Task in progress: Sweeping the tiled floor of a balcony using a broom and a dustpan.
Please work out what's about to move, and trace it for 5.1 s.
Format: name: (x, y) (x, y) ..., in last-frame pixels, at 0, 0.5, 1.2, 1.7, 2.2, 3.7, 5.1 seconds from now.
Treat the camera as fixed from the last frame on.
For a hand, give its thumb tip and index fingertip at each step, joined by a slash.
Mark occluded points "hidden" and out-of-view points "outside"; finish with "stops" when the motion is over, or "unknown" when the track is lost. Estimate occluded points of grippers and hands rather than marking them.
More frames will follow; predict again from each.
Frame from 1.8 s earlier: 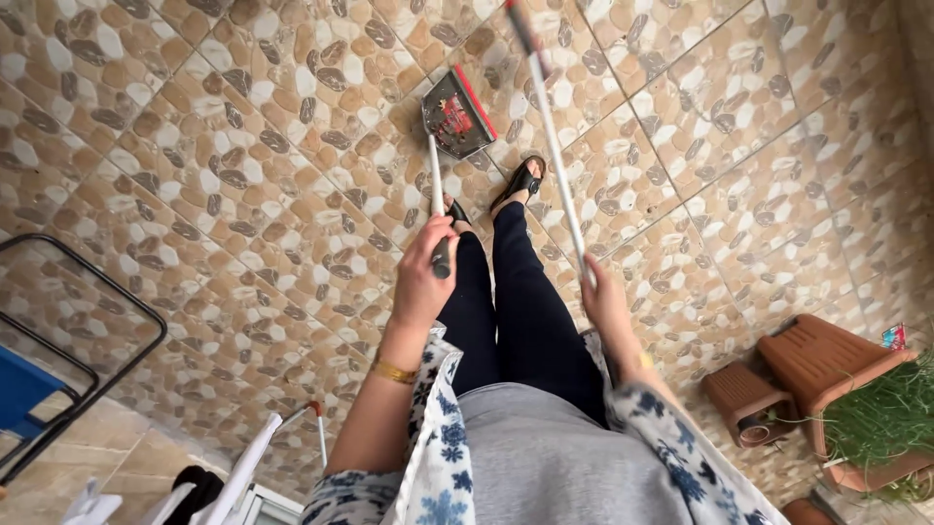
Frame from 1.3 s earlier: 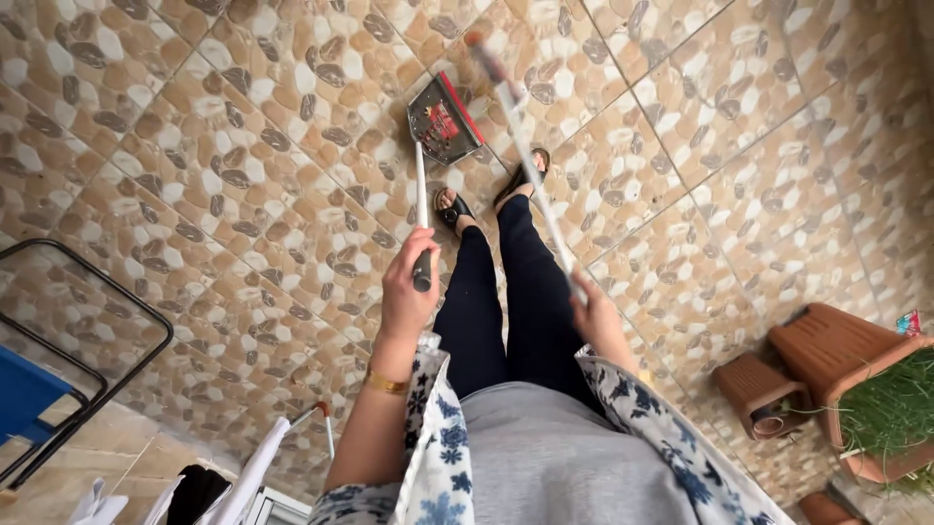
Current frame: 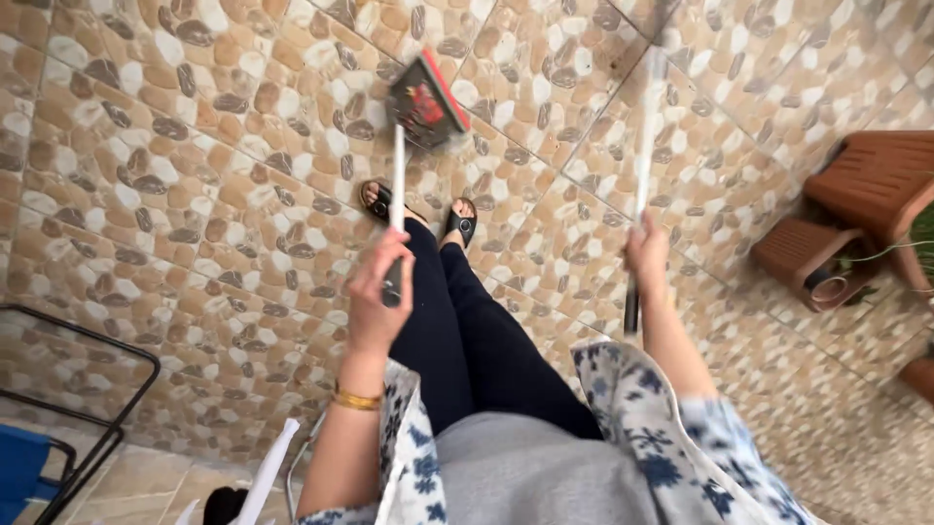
red-bristled broom with white handle: (648, 139) (526, 193) (628, 235) (563, 240) (552, 247) (746, 316) (747, 302)
long-handled gray dustpan with red lip: (417, 117) (500, 143) (520, 163) (533, 183) (581, 216) (933, 274) (924, 258)
left hand: (411, 252)/(411, 252) (497, 238)/(494, 236) (482, 277)/(481, 273) (485, 274)/(484, 271) (499, 287)/(502, 284) (883, 309)/(887, 308) (879, 311)/(882, 305)
right hand: (626, 230)/(634, 211) (557, 327)/(558, 301) (581, 310)/(592, 297) (532, 355)/(543, 334) (520, 378)/(530, 358) (712, 376)/(715, 368) (716, 389)/(722, 370)

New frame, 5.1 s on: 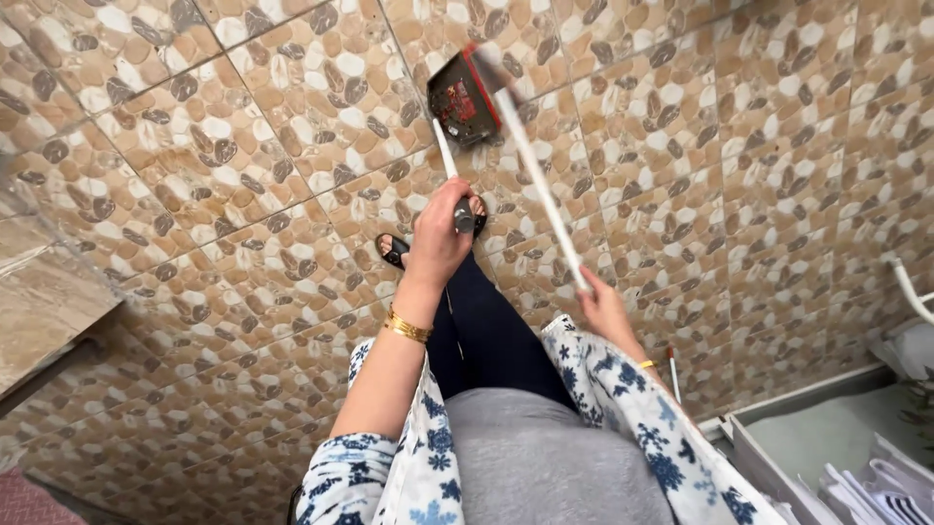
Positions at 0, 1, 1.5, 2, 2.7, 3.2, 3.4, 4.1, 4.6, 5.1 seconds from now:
red-bristled broom with white handle: (540, 182) (458, 151) outside outside outside outside outside outside outside outside
long-handled gray dustpan with red lip: (458, 114) (312, 133) outside outside outside outside outside outside outside outside
left hand: (479, 198)/(475, 192) (356, 232)/(343, 215) outside outside outside outside outside outside outside outside
right hand: (575, 289)/(575, 262) (530, 275)/(531, 252) (212, 93)/(219, 68) outside outside outside outside outside outside outside

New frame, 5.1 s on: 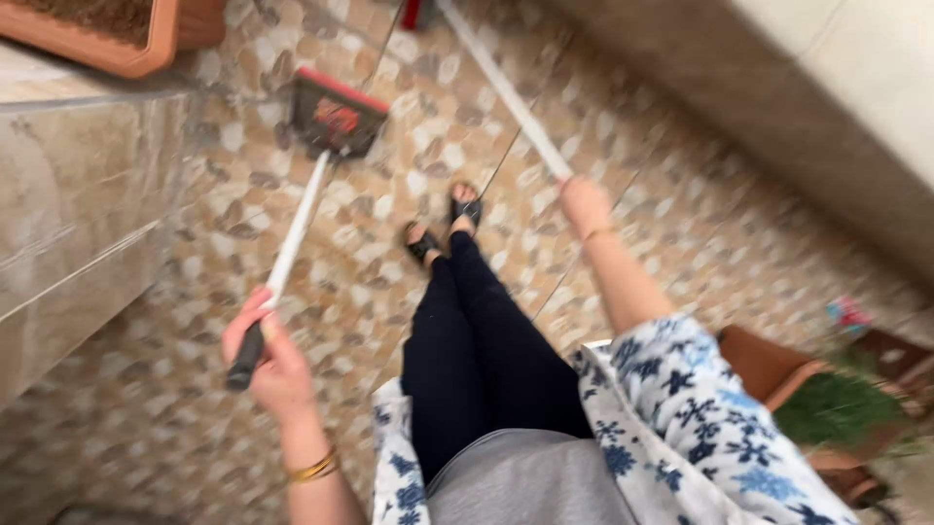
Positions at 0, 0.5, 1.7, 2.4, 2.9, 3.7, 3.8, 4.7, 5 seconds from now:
red-bristled broom with white handle: (496, 79) (631, 181) (708, 232) (661, 248) (661, 296) (795, 287) (803, 271) (869, 290) (890, 300)
long-handled gray dustpan with red lip: (334, 128) (525, 167) (729, 284) (675, 338) (692, 407) (824, 414) (841, 404) outside outside
left hand: (270, 317)/(268, 321) (448, 317)/(450, 320) (702, 410)/(702, 411) (663, 453)/(664, 453) (664, 510)/(664, 510) (798, 500)/(798, 495) (819, 492)/(818, 487) (919, 454)/(921, 454) (920, 449)/(921, 449)
right hand: (561, 188)/(569, 205) (647, 293)/(648, 304) (748, 321)/(749, 333) (713, 326)/(714, 333) (714, 357)/(716, 359) (805, 304)/(809, 303) (814, 288)/(817, 285) (911, 353)/(920, 359) (922, 349)/(932, 357)

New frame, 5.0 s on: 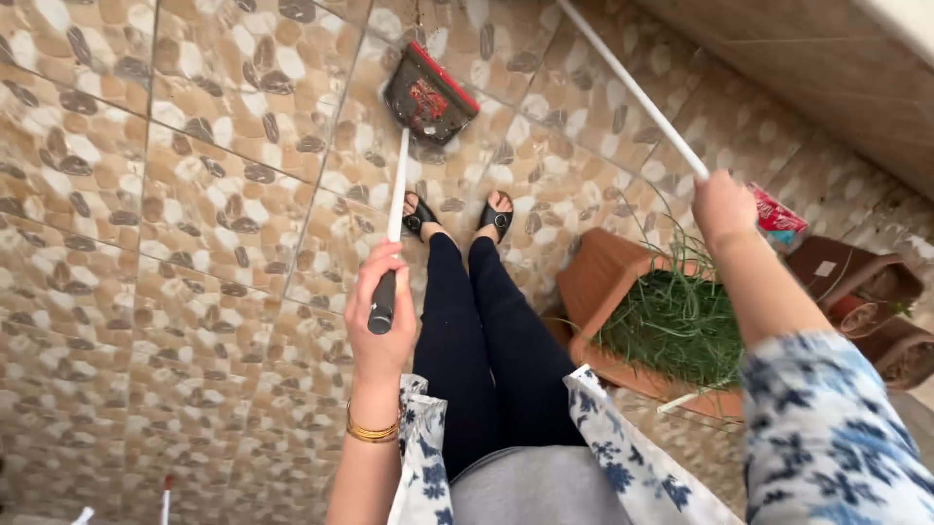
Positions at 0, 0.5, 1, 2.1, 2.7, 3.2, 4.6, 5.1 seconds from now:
red-bristled broom with white handle: (642, 99) (676, 137) (757, 207) (543, 145) (489, 74) (453, 103) (450, 146) (419, 240)
long-handled gray dustpan with red lip: (423, 108) (506, 115) (543, 105) (313, 133) (198, 120) (184, 139) (264, 264) (229, 315)
left hand: (403, 267)/(402, 269) (434, 273)/(435, 274) (454, 266)/(451, 263) (332, 285)/(328, 285) (280, 272)/(268, 269) (280, 284)/(267, 283) (325, 389)/(319, 391) (311, 422)/(305, 424)
right hand: (694, 179)/(713, 193) (718, 251)/(731, 265) (730, 274)/(733, 276) (549, 245)/(555, 256) (545, 207)/(568, 221) (566, 203)/(595, 214) (531, 257)/(551, 258) (522, 336)/(536, 337)

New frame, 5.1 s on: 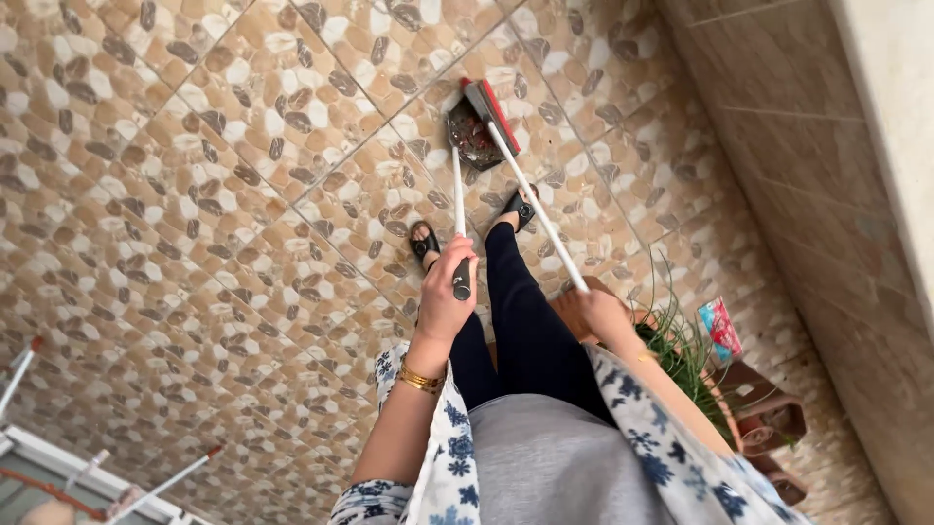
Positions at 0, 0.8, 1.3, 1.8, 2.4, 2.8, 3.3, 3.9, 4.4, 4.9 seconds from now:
red-bristled broom with white handle: (525, 187) (554, 252) (466, 272) (490, 206) (486, 312) (424, 338) (419, 357) (574, 384) (745, 314) (822, 424)
long-handled gray dustpan with red lip: (470, 137) (474, 248) (429, 263) (361, 288) (306, 374) (311, 415) (363, 439) (497, 440) (813, 349) outside
left hand: (477, 258)/(474, 256) (422, 337)/(421, 334) (395, 362)/(393, 360) (313, 407)/(313, 401) (303, 458)/(301, 459) (299, 483)/(296, 483) (316, 491)/(317, 492) (419, 462)/(428, 459) (712, 380)/(693, 397) outside
right hand: (579, 300)/(585, 307) (540, 363)/(540, 375) (470, 379)/(472, 388) (497, 253)/(501, 255) (499, 397)/(506, 384) (424, 415)/(430, 417) (404, 428)/(408, 433) (532, 458)/(542, 440) (718, 369)/(719, 355) (780, 460)/(791, 452)

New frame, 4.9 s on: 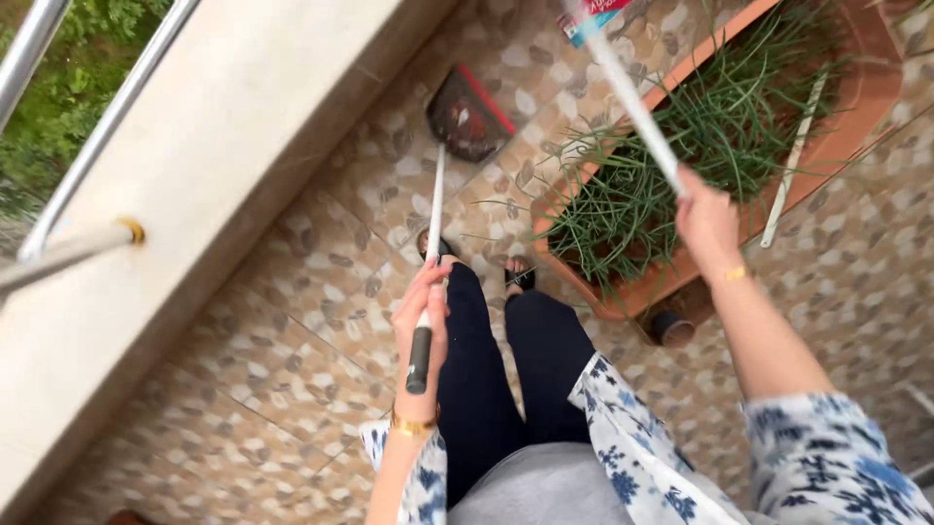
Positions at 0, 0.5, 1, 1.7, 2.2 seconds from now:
red-bristled broom with white handle: (635, 109) (649, 73) outside (706, 20) (709, 70)
long-handled gray dustpan with red lip: (461, 125) outside outside outside outside
left hand: (439, 286)/(448, 317) (552, 63)/(561, 71) (609, 21)/(607, 58) outside (675, 33)/(659, 19)
right hand: (682, 195)/(677, 166) (657, 143)/(656, 115) (751, 47)/(756, 23) (703, 46)/(706, 33) (696, 106)/(705, 92)

